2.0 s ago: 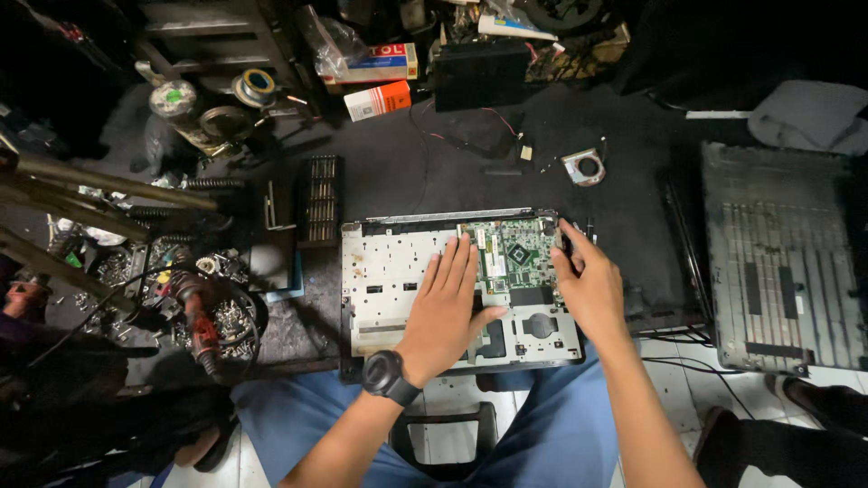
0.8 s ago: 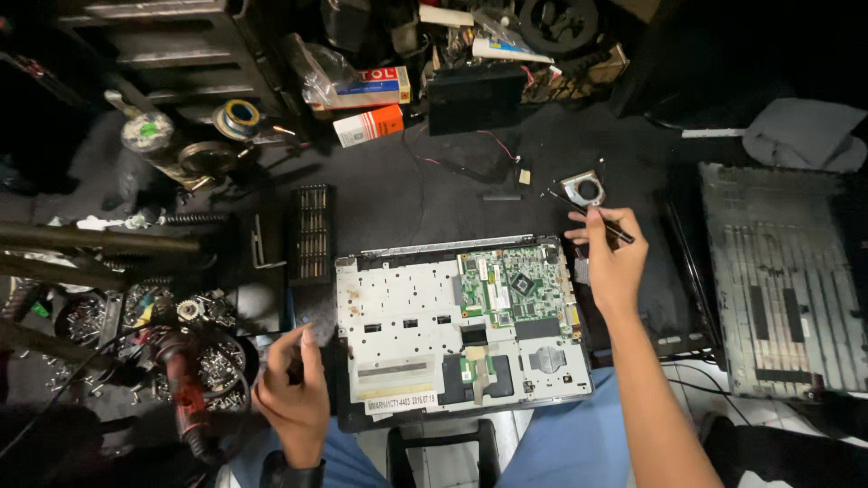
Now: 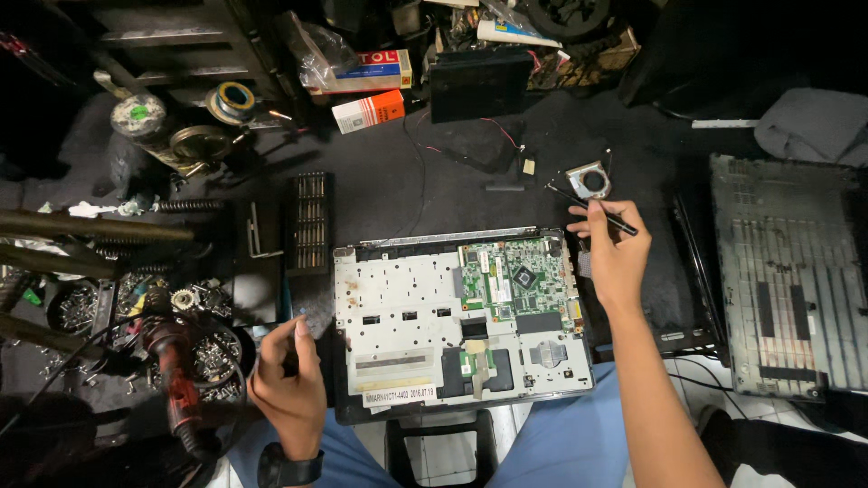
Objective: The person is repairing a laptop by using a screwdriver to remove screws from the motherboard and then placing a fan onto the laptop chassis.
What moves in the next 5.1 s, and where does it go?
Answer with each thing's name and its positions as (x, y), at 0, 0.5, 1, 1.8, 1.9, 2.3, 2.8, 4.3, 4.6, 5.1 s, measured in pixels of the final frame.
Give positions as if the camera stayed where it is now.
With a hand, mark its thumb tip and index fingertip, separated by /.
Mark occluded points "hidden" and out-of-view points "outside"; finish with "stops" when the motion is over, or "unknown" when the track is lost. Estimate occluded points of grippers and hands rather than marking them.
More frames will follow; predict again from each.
black precision screwdriver: (601, 213) (585, 262) (528, 252) (522, 253) (523, 253) (519, 253) (500, 243) hidden (475, 232) hidden
right hand: (593, 204)/(591, 210) (578, 248)/(568, 269) (525, 241)/(524, 259) (517, 244)/(517, 261) (517, 246)/(517, 263) (513, 248)/(510, 264) (476, 241)/(492, 255) (467, 242)/(484, 216) (479, 246)/(472, 207) (467, 245)/(475, 215)

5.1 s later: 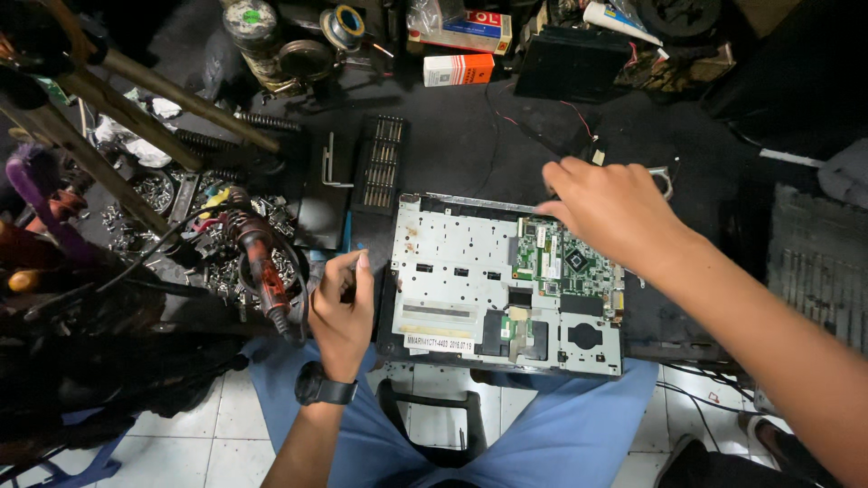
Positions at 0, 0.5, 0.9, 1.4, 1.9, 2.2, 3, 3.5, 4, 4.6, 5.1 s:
black precision screwdriver: hidden hidden hidden hidden hidden (689, 177) (718, 286) (755, 330) (675, 276) (624, 254) (618, 266)
small silver heatsink plate: (636, 277) (636, 277) (636, 277) (636, 277) (636, 277) (636, 277) (636, 277) (636, 277) (646, 262) (580, 260) (585, 255)
right hand: (544, 211)/(558, 184) (541, 208)/(569, 183) (547, 205)/(572, 191) (547, 209)/(563, 186) (541, 204)/(569, 196) (727, 188)/(682, 223) (721, 293)/(719, 287) (802, 316)/(772, 317) (635, 272)/(659, 265) (586, 252)/(594, 258) (582, 265)/(593, 246)

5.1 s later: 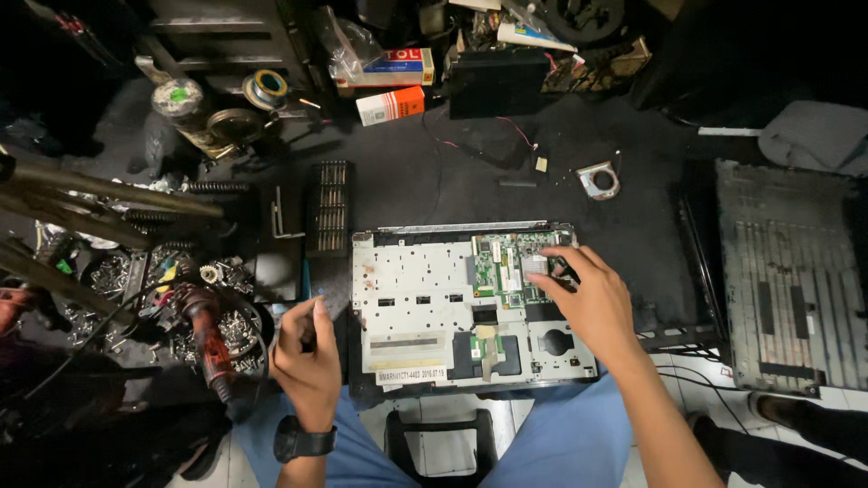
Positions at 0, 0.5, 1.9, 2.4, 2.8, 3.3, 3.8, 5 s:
black precision screwdriver: (568, 271) (571, 270) (576, 271) (576, 271) (580, 270) (628, 261) (609, 202) (595, 207)
right hand: (533, 277)/(542, 255) (532, 275)/(541, 254) (543, 273)/(546, 254) (543, 273)/(545, 257) (543, 272)/(548, 255) (659, 228)/(627, 239) (636, 220)/(621, 211) (603, 221)/(603, 216)

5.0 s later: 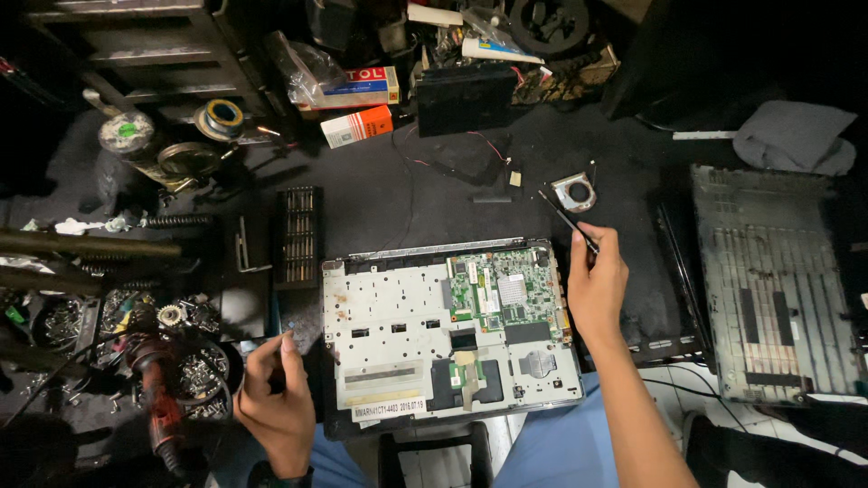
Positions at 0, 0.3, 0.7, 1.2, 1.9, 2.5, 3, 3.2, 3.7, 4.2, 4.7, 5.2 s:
black precision screwdriver: (571, 222) (580, 234) (600, 342) (585, 344) (585, 343) (584, 337) (584, 335) (590, 338) (593, 336) (587, 334) stops
left hand: (288, 344)/(285, 343) (289, 346)/(288, 341) (289, 345)/(287, 342) (288, 343)/(289, 345) (290, 348)/(291, 343) (287, 345)/(289, 345) (286, 347)/(287, 345) (282, 342)/(290, 335) (518, 307)/(519, 279) stops
right hand: (579, 236)/(580, 231) (593, 248)/(593, 238) (611, 355)/(606, 344) (598, 356)/(592, 345) (595, 356)/(592, 342) (592, 352)/(589, 338) (593, 351)/(589, 335) (601, 354)/(596, 338) (602, 350)/(601, 337) (596, 347)/(595, 338) (592, 347)/(590, 336) (591, 347)/(588, 335)

